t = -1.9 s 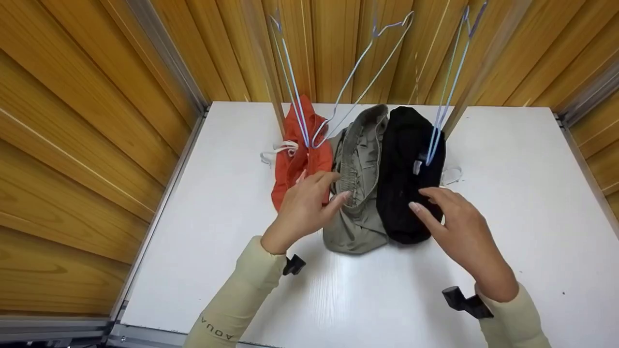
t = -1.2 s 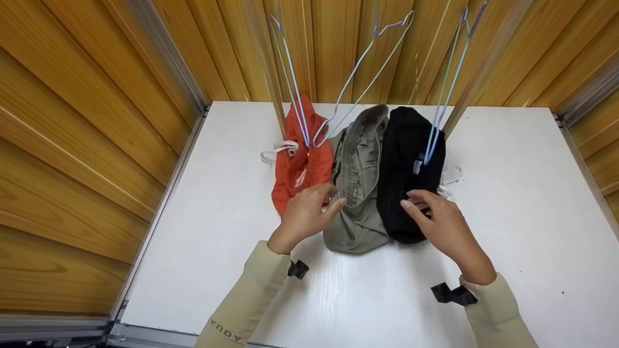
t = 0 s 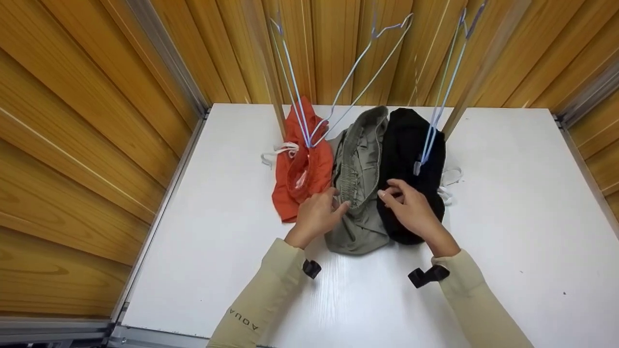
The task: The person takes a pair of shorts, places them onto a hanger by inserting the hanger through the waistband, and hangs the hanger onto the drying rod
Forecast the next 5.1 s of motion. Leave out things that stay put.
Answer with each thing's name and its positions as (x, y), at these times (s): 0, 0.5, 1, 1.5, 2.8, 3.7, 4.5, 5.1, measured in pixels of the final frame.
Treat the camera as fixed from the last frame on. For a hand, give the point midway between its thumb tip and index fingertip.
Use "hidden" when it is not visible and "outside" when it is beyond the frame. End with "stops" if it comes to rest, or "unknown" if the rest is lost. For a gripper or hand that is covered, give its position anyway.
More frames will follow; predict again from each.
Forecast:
left hand: (349, 202) (349, 202) (349, 209) (350, 208) (369, 213) (375, 208) (366, 182) (366, 170)

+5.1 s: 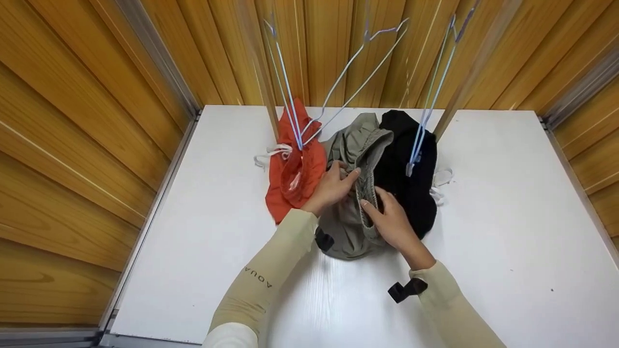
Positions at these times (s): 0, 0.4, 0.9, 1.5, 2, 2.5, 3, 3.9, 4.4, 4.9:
gray-green shorts: (355, 186) (356, 186) (356, 186) (356, 187) (357, 189) (358, 189) (359, 191) (360, 198) (360, 200) (365, 200)
left hand: (359, 171) (361, 169) (358, 167) (359, 175) (356, 170) (351, 162) (342, 156) (342, 160) (346, 153) (340, 155)
right hand: (373, 195) (371, 199) (368, 206) (371, 211) (381, 208) (394, 205) (400, 210) (390, 227) (389, 237) (402, 222)

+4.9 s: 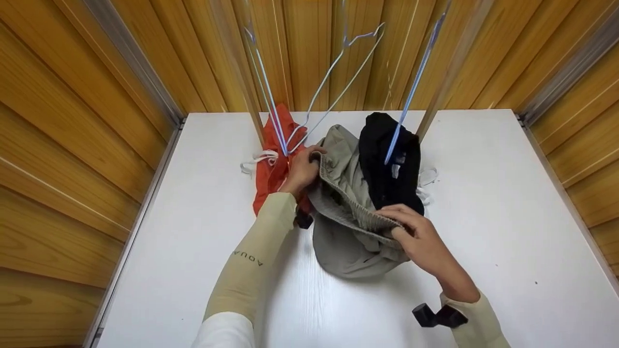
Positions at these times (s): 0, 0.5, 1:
left hand: (326, 159) (319, 160) (312, 160)
right hand: (389, 224) (404, 203) (419, 188)

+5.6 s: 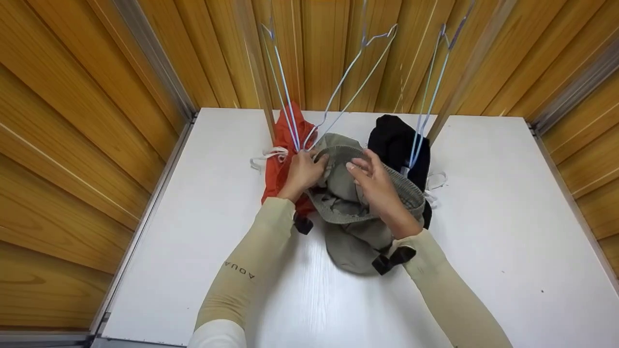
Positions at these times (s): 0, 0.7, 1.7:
right hand: (361, 159) (351, 143) (340, 128)

